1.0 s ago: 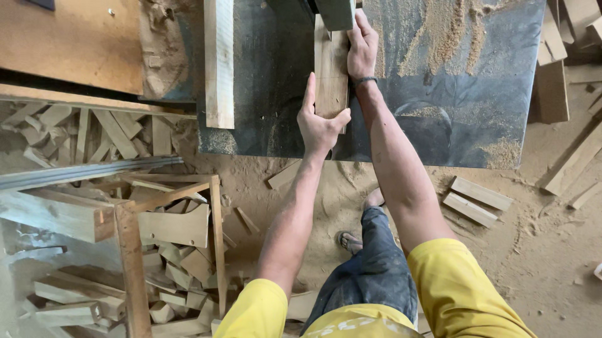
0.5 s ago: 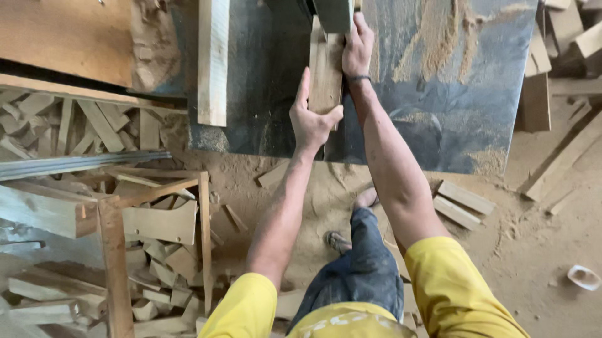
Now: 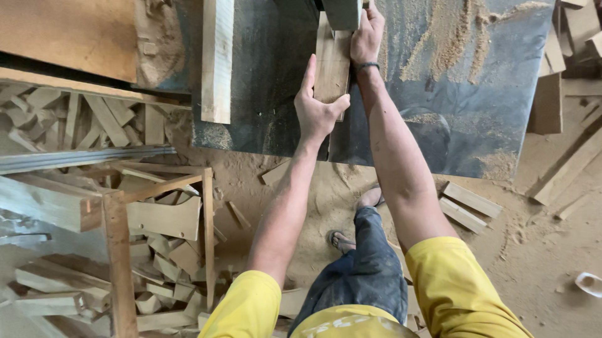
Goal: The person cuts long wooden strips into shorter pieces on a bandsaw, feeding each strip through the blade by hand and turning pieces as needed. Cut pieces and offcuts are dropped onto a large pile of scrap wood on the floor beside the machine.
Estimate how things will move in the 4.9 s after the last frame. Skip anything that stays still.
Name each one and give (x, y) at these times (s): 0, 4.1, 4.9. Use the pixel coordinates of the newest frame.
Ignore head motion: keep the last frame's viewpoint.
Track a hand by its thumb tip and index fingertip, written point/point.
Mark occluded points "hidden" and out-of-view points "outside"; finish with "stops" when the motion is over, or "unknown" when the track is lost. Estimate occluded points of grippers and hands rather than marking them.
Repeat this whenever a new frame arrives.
thick curved wooden strip: (340, 39) hidden (423, 81)
slender pale curved wooden strip: (323, 39) hidden (406, 86)
left hand: (345, 96)/(312, 54) (297, 133)/(277, 110) (394, 188)/(377, 165)

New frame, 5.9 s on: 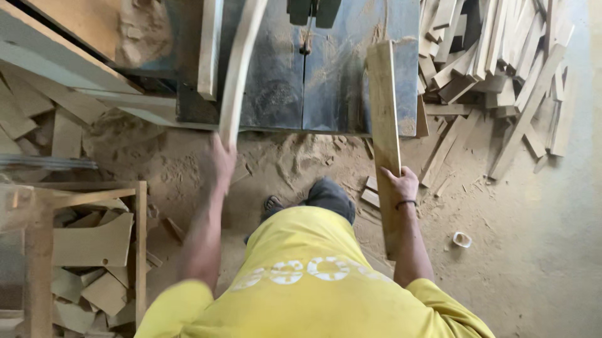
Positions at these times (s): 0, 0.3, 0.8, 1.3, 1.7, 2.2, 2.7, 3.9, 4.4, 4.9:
thick curved wooden strip: (387, 148) (381, 158) (410, 118) (424, 128) (406, 83) (395, 55) (393, 45) stops
slender pale curved wooden strip: (238, 61) (256, 61) stops
left hand: (229, 144)/(218, 138) (289, 131)/(290, 125) (382, 95)/(385, 94) (401, 104)/(398, 104) (360, 90)/(363, 82) (350, 60)/(352, 55) (348, 49)/(351, 43) (350, 53)/(350, 43) (349, 54)/(350, 47) (348, 55)/(350, 48)
right hand: (383, 169)/(392, 171) (389, 183)/(405, 177) (416, 137)/(431, 131) (434, 147)/(449, 141) (417, 88)/(422, 78) (380, 71)/(386, 57) (379, 61)/(386, 45) (379, 62)/(385, 48) stops

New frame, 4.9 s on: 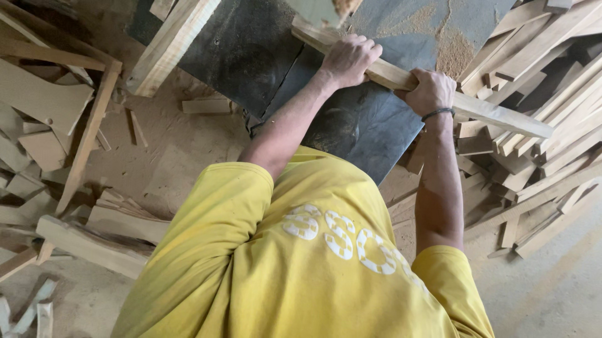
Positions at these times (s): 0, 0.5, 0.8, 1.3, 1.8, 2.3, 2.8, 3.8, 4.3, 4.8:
thick curved wooden strip: (419, 84) (420, 85) (417, 87) (419, 89) (423, 89) (414, 98) (416, 91) (453, 151) (371, 116) (383, 82)
left hand: (368, 61)/(372, 56) (368, 63)/(371, 55) (369, 66)/(371, 56) (369, 65)/(371, 54) (367, 59)/(372, 52) (360, 64)/(367, 60) (361, 56)/(372, 53) (401, 166)/(428, 159) (352, 99)/(356, 103) (370, 70)/(372, 65)
right hand: (395, 92)/(411, 79) (393, 92)/(409, 79) (392, 93)/(408, 81) (389, 92)/(407, 80) (388, 89)/(407, 78) (385, 96)/(401, 89) (392, 87)/(405, 81) (428, 188)/(444, 151) (383, 129)/(380, 114) (393, 94)/(399, 85)

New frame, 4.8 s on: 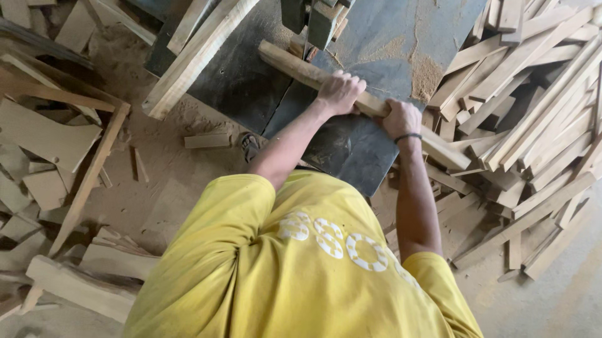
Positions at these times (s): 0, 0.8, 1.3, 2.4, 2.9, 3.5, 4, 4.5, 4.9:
thick curved wooden strip: (369, 103) (370, 97) (368, 97) (366, 103) (366, 100) (370, 95) (367, 99) (368, 96) (382, 115)
left hand: (356, 93)/(358, 89) (361, 91)/(360, 83) (355, 82)/(360, 82) (355, 89)/(357, 88) (359, 87)/(358, 85) (359, 87)/(361, 81) (358, 92)/(358, 85) (362, 90)/(361, 82) (373, 96)/(368, 96)
right hand: (379, 114)/(383, 105) (377, 107)/(386, 98) (374, 109)/(387, 100) (369, 116)/(382, 110) (371, 114)/(384, 107) (373, 108)/(386, 101) (370, 113)/(383, 106) (372, 110)/(385, 103) (388, 114)/(390, 115)

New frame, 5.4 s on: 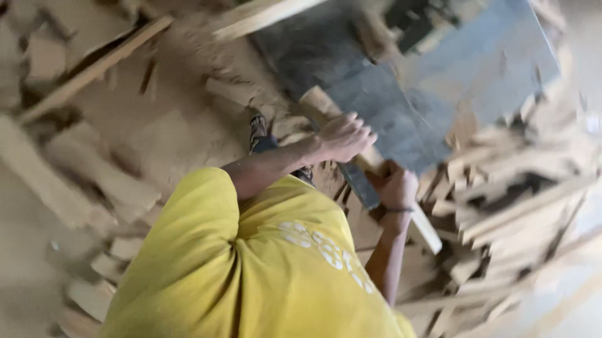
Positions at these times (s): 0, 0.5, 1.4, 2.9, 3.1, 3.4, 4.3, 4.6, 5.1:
thick curved wooden strip: (372, 161) (232, 168) hidden hidden hidden hidden hidden hidden hidden
slender pale curved wooden strip: (277, 11) (277, 11) (277, 11) (310, 161) (358, 194) (395, 178) (432, 133) stops
left hand: (360, 147)/(359, 138) (204, 184)/(192, 179) outside (297, 154)/(312, 140) (348, 152)/(348, 151) (368, 147)/(374, 142) (401, 120)/(405, 107) (403, 115)/(404, 106) (402, 114)/(403, 105)
right hand: (366, 172)/(380, 167) (253, 157)/(254, 146) (227, 168)/(232, 153) (314, 200)/(325, 199) (365, 227)/(371, 228) (410, 201)/(413, 197) (411, 137)/(425, 128) stops

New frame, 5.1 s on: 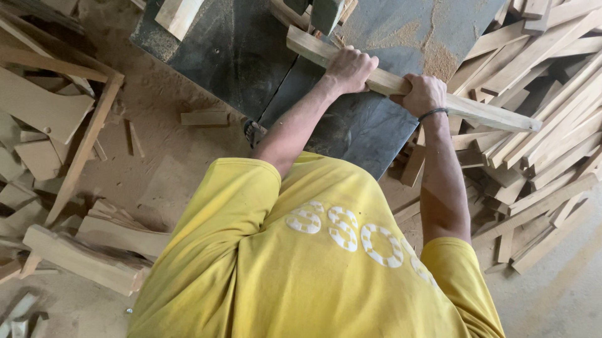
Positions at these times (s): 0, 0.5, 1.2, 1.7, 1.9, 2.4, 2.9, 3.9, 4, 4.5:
slender pale curved wooden strip: (410, 88) (408, 90) (412, 93) (411, 95) (412, 95) (409, 101) (410, 99) (412, 97) (409, 96) (408, 100)
right hand: (388, 98)/(403, 83) (385, 99)/(402, 86) (385, 100)/(399, 86) (384, 101)/(399, 86) (384, 100)/(399, 87) (382, 105)/(397, 94) (382, 103)/(398, 92) (383, 96)/(398, 86) stops

